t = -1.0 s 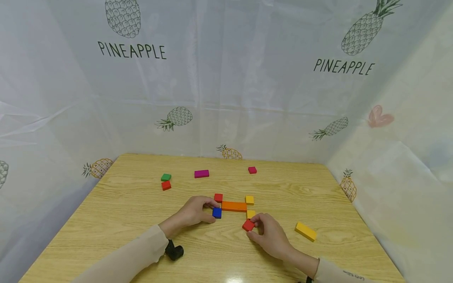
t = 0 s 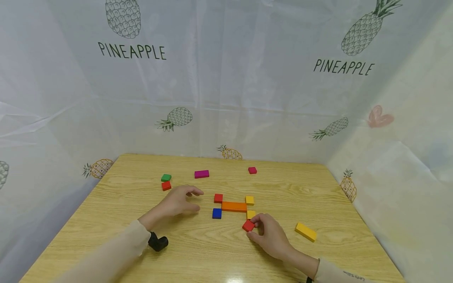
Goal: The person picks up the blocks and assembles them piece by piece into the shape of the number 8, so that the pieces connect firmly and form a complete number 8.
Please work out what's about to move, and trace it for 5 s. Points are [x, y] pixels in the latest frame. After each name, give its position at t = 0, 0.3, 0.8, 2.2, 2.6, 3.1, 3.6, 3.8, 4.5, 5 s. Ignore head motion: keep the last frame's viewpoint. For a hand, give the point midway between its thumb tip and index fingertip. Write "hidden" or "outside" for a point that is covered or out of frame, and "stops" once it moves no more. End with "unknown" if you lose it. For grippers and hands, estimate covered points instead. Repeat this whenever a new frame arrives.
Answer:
small red square block: [166, 186] [166, 186] [166, 186] [167, 185] [167, 186] [175, 192] [198, 210] [205, 215] [217, 225] [217, 225]
left hand: [201, 204] [185, 192] [168, 185] [166, 189] [166, 190] [174, 195] [198, 215] [206, 221] [218, 232] [219, 233]

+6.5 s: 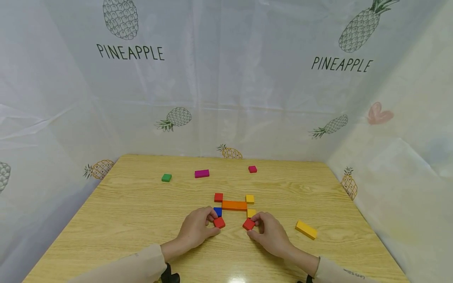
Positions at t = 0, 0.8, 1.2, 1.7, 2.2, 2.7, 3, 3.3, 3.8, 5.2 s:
right hand: [251, 232] [251, 232] [251, 232] [251, 232] [250, 232] [251, 232] [251, 232] [251, 232] [259, 228] [309, 232]

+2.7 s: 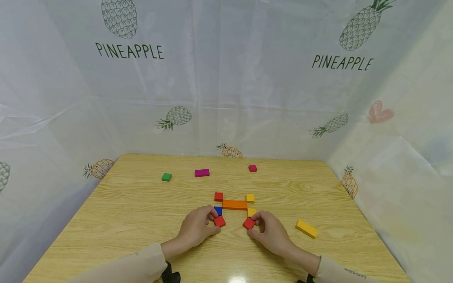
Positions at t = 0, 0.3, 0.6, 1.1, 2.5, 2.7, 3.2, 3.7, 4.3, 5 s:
long yellow block: [306, 229] [306, 229] [306, 229] [306, 229] [306, 228] [306, 227] [306, 227] [306, 226] [281, 220] [252, 222]
right hand: [251, 231] [251, 232] [251, 232] [260, 227] [309, 231] [309, 232] [307, 232] [306, 231] [281, 225] [251, 227]

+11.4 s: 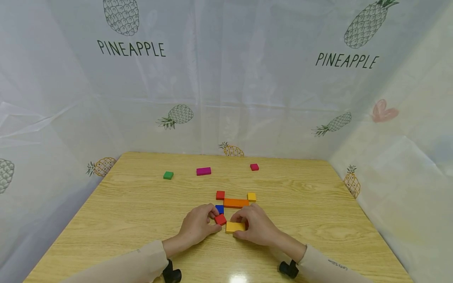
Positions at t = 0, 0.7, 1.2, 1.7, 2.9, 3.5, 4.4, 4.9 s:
small pink square block: [255, 167] [255, 167] [255, 167] [255, 167] [254, 167] [254, 169] [247, 184] [247, 187]
right hand: [234, 232] [242, 207] [255, 176] [258, 169] [256, 168] [255, 170] [248, 187] [248, 190]

